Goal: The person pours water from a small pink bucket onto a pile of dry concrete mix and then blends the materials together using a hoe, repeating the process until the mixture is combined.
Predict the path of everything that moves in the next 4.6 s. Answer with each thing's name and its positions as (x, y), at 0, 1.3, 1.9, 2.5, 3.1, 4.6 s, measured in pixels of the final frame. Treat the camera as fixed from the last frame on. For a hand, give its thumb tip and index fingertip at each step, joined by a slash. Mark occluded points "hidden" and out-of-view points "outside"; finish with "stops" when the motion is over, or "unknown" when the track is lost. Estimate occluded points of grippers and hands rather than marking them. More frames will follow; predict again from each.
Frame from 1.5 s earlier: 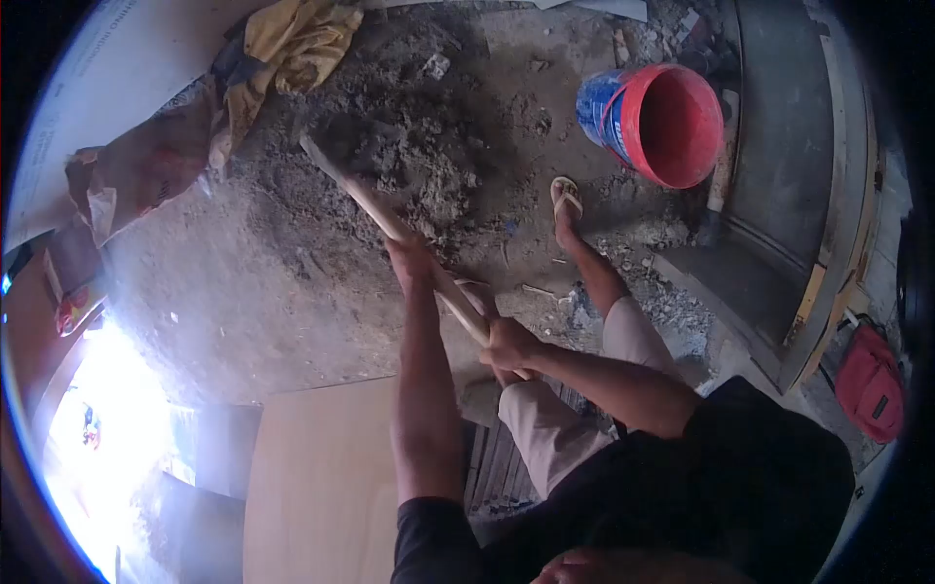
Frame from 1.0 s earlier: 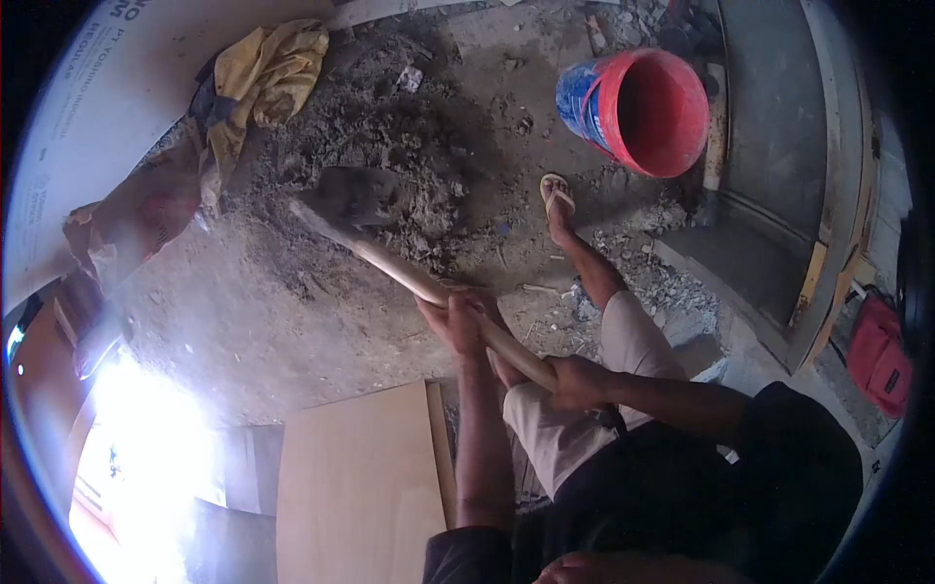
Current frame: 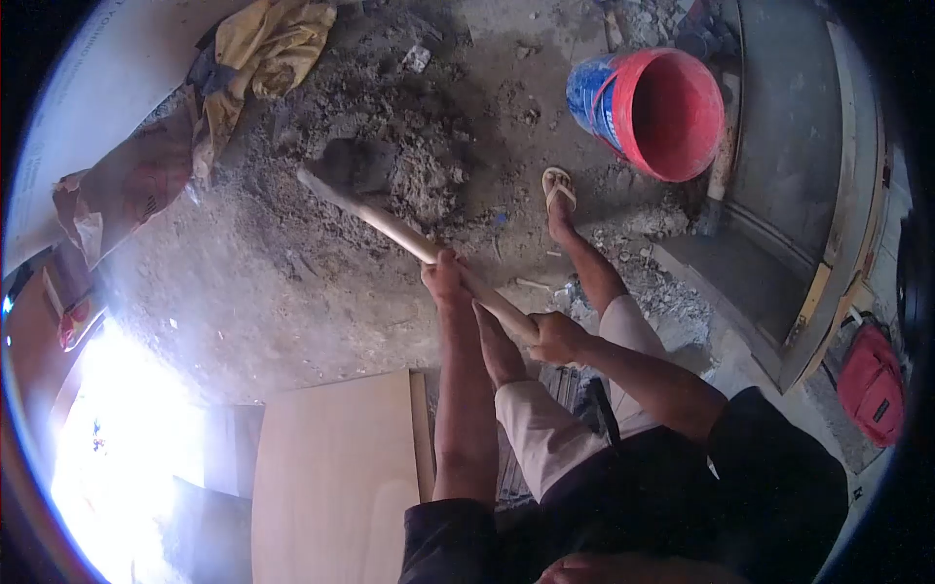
wooden-handled hoe: (392, 228) (399, 272) (393, 227) (415, 233) (393, 231) (405, 222)
small pink water scoop: hidden hidden hidden (635, 97) (635, 97) (670, 158)
left hand: (451, 248)/(446, 246) (500, 327)/(486, 319) (444, 253)/(441, 254) (459, 255)/(450, 258) (421, 248)/(423, 245) (445, 242)/(436, 250)
right hand: (536, 349)/(530, 327) (570, 410)/(566, 392) (513, 376)/(514, 356) (549, 370)/(538, 347) (592, 259)/(589, 238) (708, 184)/(700, 149)

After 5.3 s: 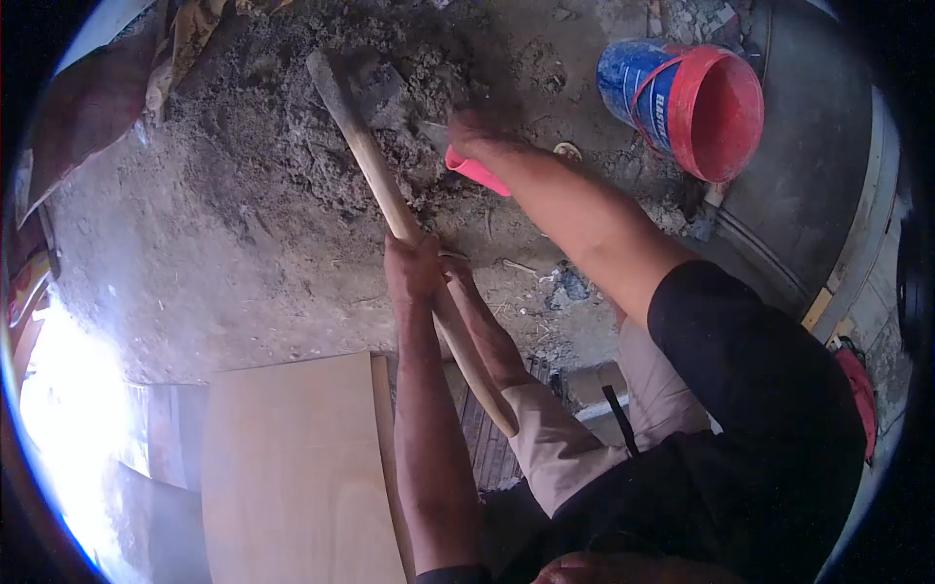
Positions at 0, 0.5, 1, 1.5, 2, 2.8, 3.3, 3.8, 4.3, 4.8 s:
wooden-handled hoe: (387, 197) (398, 195) (408, 180) (424, 157) (387, 207) (396, 169) (368, 203) (324, 194) (405, 202) (286, 153)
small pink water scoop: (479, 166) (568, 131) (734, 127) hidden hidden hidden hidden hidden hidden hidden
left hand: (433, 238)/(415, 237) (440, 234)/(423, 235) (463, 205)/(444, 213) (474, 176)/(441, 178) (454, 248)/(443, 251) (425, 195)/(405, 198) (420, 257)/(397, 253) (420, 242)/(397, 237) (459, 244)/(445, 239) (341, 165)/(341, 172)
right hand: (461, 139)/(465, 134) (601, 137)/(579, 100) (754, 144)/(758, 126) (616, 256)/(611, 227) (519, 395)/(526, 376) (442, 396)/(443, 380) (471, 443)/(470, 420) (502, 403)/(506, 381) (536, 412)/(538, 386) (472, 330)/(465, 296)

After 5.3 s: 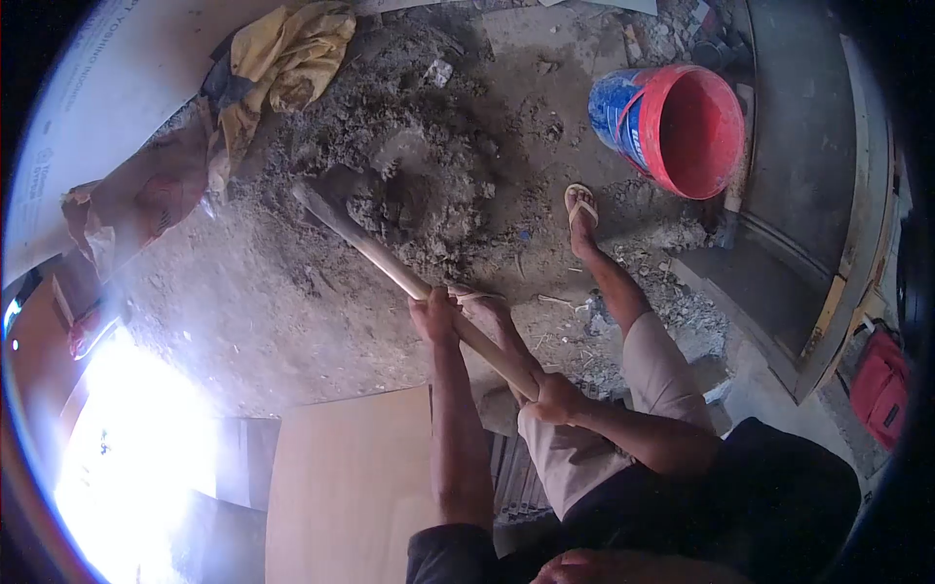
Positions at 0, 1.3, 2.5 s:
wooden-handled hoe: (389, 264) (334, 237) (360, 255)
left hand: (438, 284)/(427, 284) (387, 257)/(374, 258) (417, 279)/(404, 274)
right hand: (522, 400)/(518, 364) (482, 380)/(485, 359) (507, 384)/(508, 357)

